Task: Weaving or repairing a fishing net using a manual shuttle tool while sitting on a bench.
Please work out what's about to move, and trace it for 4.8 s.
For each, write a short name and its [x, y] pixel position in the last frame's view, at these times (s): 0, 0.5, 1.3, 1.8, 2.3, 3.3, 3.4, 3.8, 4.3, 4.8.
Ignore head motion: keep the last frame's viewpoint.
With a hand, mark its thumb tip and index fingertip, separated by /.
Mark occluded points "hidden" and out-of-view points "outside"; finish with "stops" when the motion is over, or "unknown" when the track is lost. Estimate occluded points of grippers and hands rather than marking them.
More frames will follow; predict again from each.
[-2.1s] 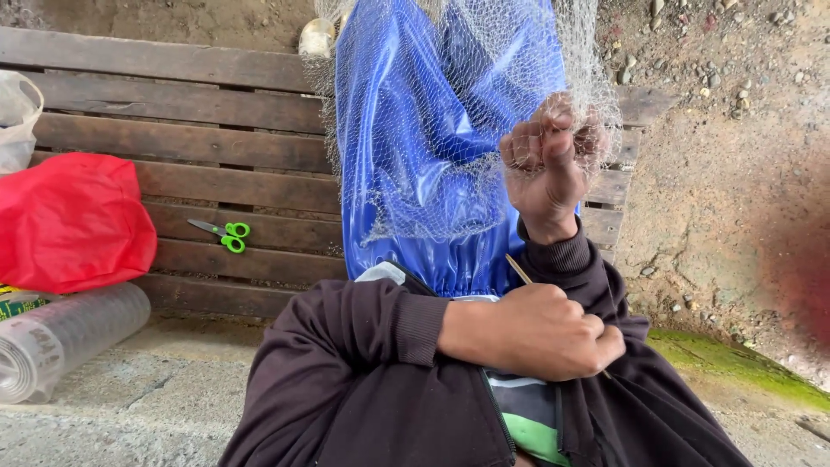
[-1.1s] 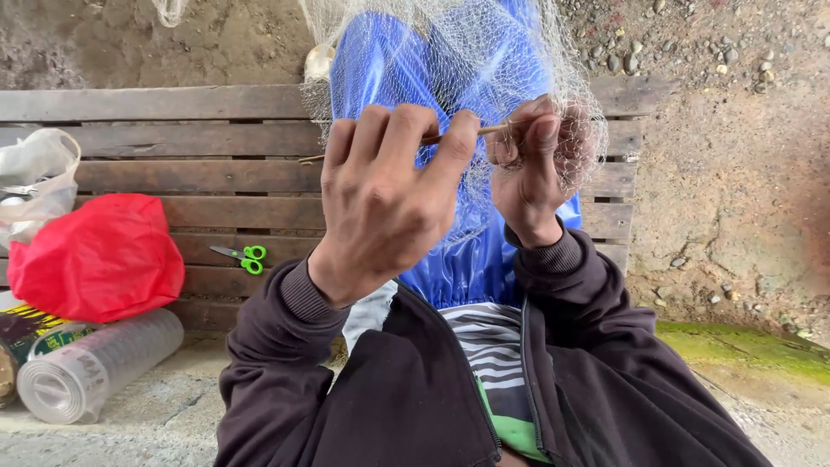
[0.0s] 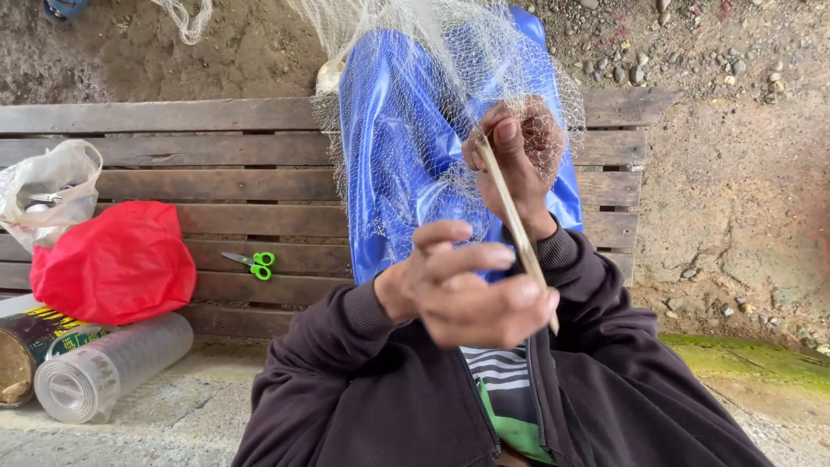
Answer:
white mesh fishing net: [460, 97] [459, 97] [458, 95] [456, 100] [445, 114] [451, 119] [448, 120] [445, 118] [450, 105] [470, 101]
wooden netting shuttle: [516, 231] [412, 194] [390, 262] [374, 310] [461, 328] [569, 351] [573, 350] [545, 319] [522, 290] [513, 292]
left hand: [541, 300]/[549, 313] [452, 187]/[449, 171] [487, 204]/[481, 179] [394, 316]/[432, 280] [455, 288]/[471, 252] [624, 428]/[686, 441] [625, 428]/[692, 441] [587, 346]/[579, 348] [562, 317]/[571, 301] [542, 308]/[570, 294]
right hand: [509, 124]/[490, 140] [508, 134]/[484, 152] [484, 158]/[466, 169] [497, 147]/[488, 127] [516, 128]/[509, 116] [518, 123]/[507, 131] [515, 124]/[510, 133] [553, 116]/[547, 136] [584, 96]/[571, 120] [617, 80]/[589, 92]

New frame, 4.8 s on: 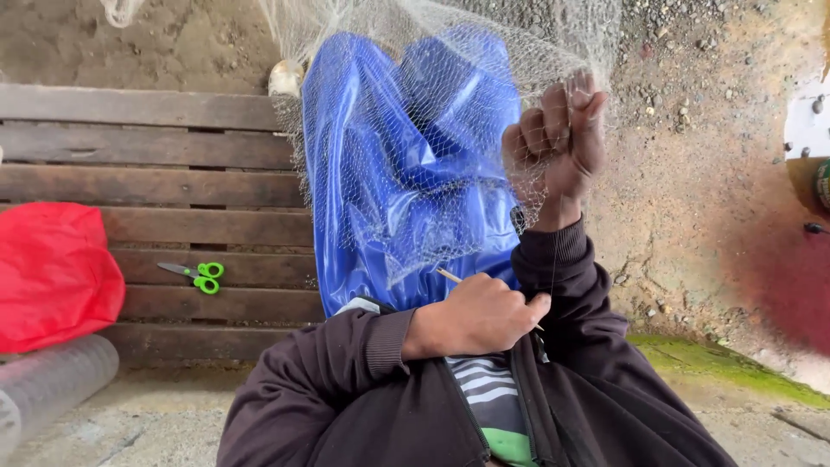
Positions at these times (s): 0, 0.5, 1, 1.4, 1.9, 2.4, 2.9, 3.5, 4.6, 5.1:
white mesh fishing net: [460, 110] [479, 113] [472, 117] [464, 117] [439, 129] [442, 120] [444, 122] [417, 101] [423, 130] [375, 140]
wooden netting shuttle: [486, 298] [487, 297] [492, 306] [488, 307] [488, 315] [332, 281] [268, 190] [354, 204] [535, 368] [541, 368]
left hand: [515, 313]/[539, 299] [522, 311]/[545, 298] [522, 321]/[554, 306] [518, 324]/[553, 312] [526, 327]/[561, 315] [314, 329]/[349, 315] [345, 204]/[332, 147] [422, 221]/[437, 184] [605, 350]/[627, 378] [623, 359]/[646, 386]
right hand: [600, 100]/[575, 110] [582, 134]/[558, 138] [531, 153]/[531, 121] [515, 144]/[514, 103] [488, 154]/[496, 112] [494, 165]/[499, 120] [498, 178]/[489, 127] [479, 151]/[461, 113] [517, 153]/[508, 150] [436, 176]/[434, 162]

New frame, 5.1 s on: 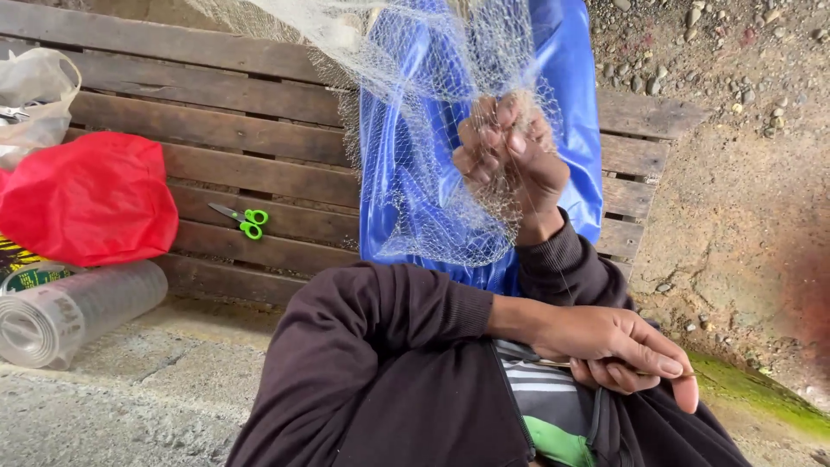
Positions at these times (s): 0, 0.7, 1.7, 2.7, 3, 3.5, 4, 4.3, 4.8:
white mesh fishing net: [447, 97] [444, 88] [469, 65] [473, 56] [484, 52] [503, 49] [477, 60] [485, 73] [477, 88]
wooden netting shuttle: [577, 365] hidden hidden hidden [438, 116] [434, 104] [472, 98] [492, 176] [518, 272]
left hand: [672, 372]/[693, 404] [607, 283]/[646, 253] [520, 165]/[504, 172] [513, 187]/[506, 113] [489, 108]/[501, 107] [495, 78]/[499, 90] [571, 176]/[565, 169] [531, 269]/[488, 249] [562, 275]/[587, 253]
right hand: [506, 145]/[506, 130] [495, 104]/[499, 95] [511, 115]/[519, 77] [549, 103]/[520, 94] [561, 95]/[527, 100] [555, 98]/[524, 95] [534, 129]/[505, 103] [554, 83]/[527, 90] [553, 118]/[540, 96]

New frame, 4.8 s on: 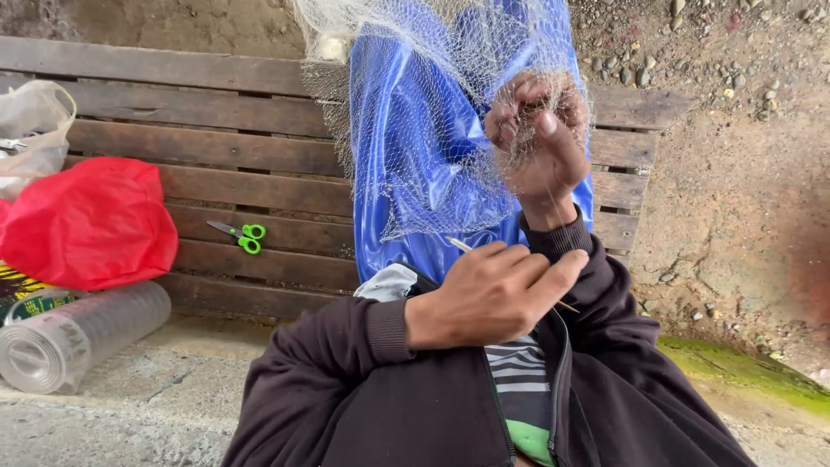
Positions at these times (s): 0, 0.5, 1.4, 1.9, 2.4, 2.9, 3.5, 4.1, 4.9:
white mesh fishing net: [460, 97] [466, 99] [493, 82] [501, 186] [495, 183] [496, 185] [483, 192] [459, 66] [469, 77]
wooden netting shuttle: [512, 275] [517, 265] [362, 145] outside hidden hidden outside [352, 227] [410, 283]
left hand: [556, 275]/[579, 252] [554, 264]/[561, 255] [412, 144]/[429, 148] [588, 52]/[538, 76] [599, 64]/[532, 71] [570, 86]/[526, 79] [589, 112]/[569, 114] [440, 221]/[414, 154] [471, 284]/[468, 276]
right hand: [537, 122]/[523, 101] [527, 139]/[520, 143] [597, 75]/[576, 72] [597, 83]/[566, 86] [583, 82]/[552, 87] [582, 77]/[549, 83] [566, 74]/[531, 56] [535, 73]/[509, 76] [550, 127]/[539, 74]

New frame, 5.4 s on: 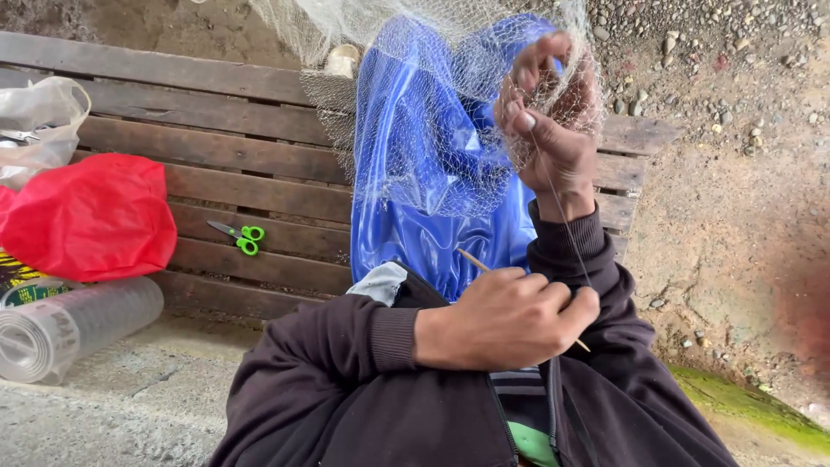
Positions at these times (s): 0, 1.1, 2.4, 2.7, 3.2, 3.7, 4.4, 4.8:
white mesh fishing net: [467, 91] [439, 108] [478, 113] [473, 112] [452, 108] [479, 77] [478, 71] [481, 49]
wooden netting shuttle: [523, 300] [587, 297] [698, 259] [716, 265] [620, 159] [416, 127] [465, 134] [473, 122]
left hand: [575, 306]/[581, 291] [657, 320]/[657, 295] [810, 395]/[766, 398] [804, 392]/[769, 397] [735, 278]/[707, 287] [457, 128]/[480, 114] [511, 143]/[507, 103] [543, 125]/[533, 124]
right hand: [510, 114]/[541, 40] [495, 124]/[524, 55] [613, 128]/[587, 94] [564, 132]/[588, 81] [537, 128]/[564, 112] [532, 121]/[539, 125] [531, 138]/[528, 124] [515, 125]/[523, 125]

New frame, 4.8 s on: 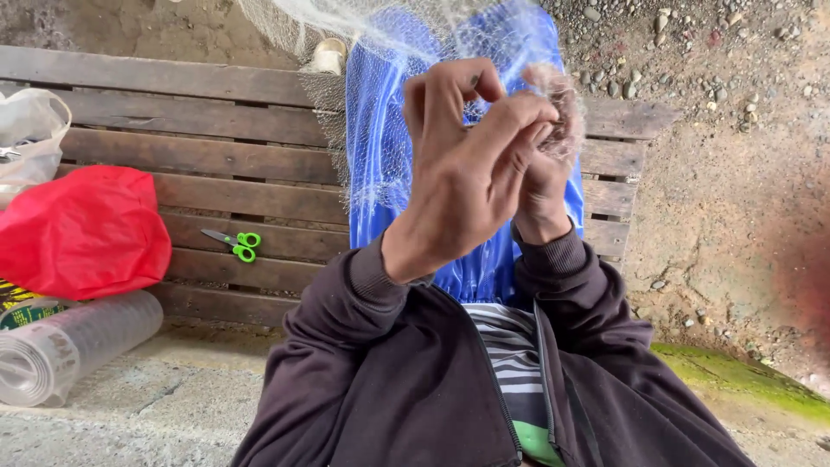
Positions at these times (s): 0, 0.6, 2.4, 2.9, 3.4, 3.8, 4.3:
white mesh fishing net: [473, 45] [469, 79] [390, 60] [455, 97] [469, 101] [503, 83] [534, 83]
wooden netting shuttle: [469, 127] [361, 243] hidden [537, 255] [488, 186] [431, 104] [456, 108]
left hand: [544, 128]/[533, 126] [445, 253]/[444, 213] unknown
right hand: [512, 123]/[520, 123] [512, 102]/[552, 57] [486, 123]/[500, 76] [543, 100]/[526, 92] [604, 117]/[636, 90] [607, 131]/[658, 131] [683, 166]/[577, 95]

